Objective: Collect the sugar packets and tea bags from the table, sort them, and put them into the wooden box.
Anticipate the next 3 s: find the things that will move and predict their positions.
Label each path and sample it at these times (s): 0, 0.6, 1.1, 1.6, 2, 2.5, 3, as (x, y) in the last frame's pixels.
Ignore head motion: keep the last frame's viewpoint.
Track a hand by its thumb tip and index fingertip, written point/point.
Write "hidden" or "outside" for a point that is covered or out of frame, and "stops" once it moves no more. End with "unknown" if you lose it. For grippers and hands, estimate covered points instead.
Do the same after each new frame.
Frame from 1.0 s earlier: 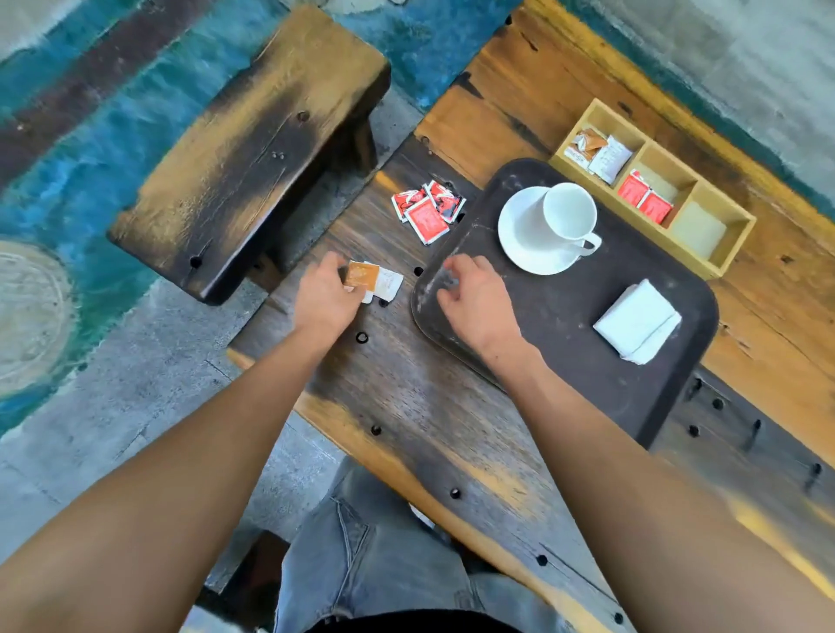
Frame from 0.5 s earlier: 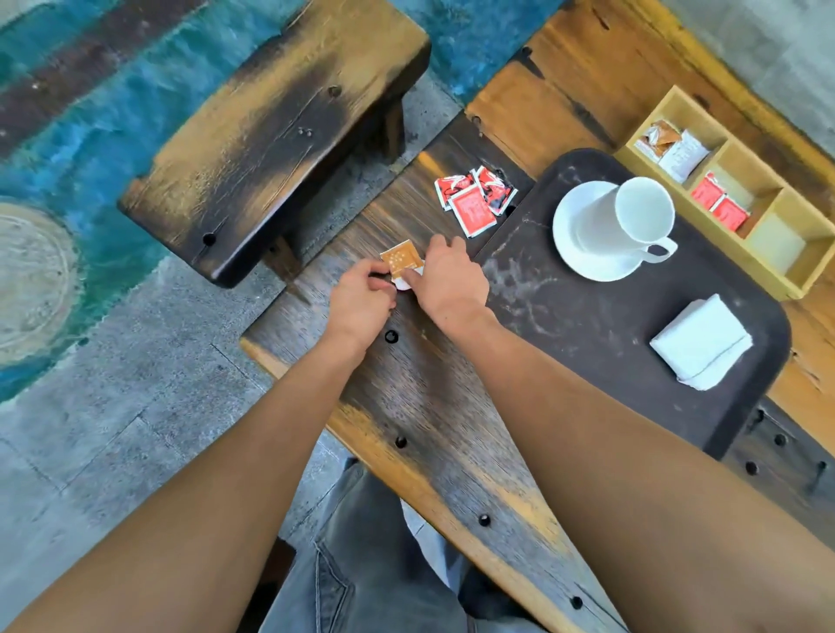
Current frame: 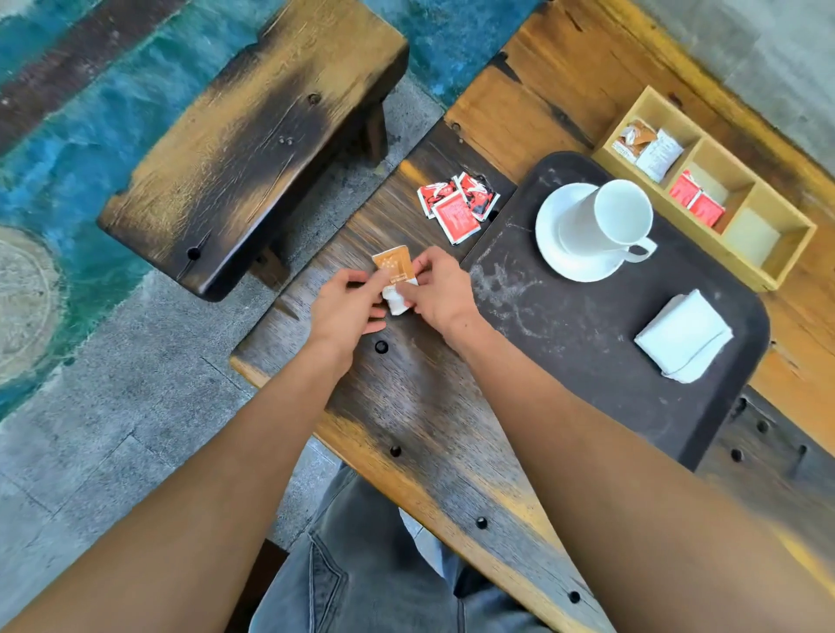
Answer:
orange and white sugar packets: (395, 277) (379, 288) (380, 286) (384, 291) (510, 242) (688, 138) (658, 147)
red tea bag packets: (458, 207) (451, 206) (435, 214) (472, 249) (656, 286) (752, 222) (698, 194)
left hand: (388, 272)/(375, 282) (387, 294)/(379, 287) (389, 293)/(375, 282) (390, 300)/(381, 285) (512, 252)/(503, 237) (676, 145)/(687, 122) (648, 139)/(654, 134)
right hand: (402, 290)/(412, 278) (472, 215)/(478, 189) (446, 216)/(446, 190) (482, 248)/(494, 243) (663, 284)/(678, 289) (785, 204)/(782, 213) (719, 191)/(709, 197)

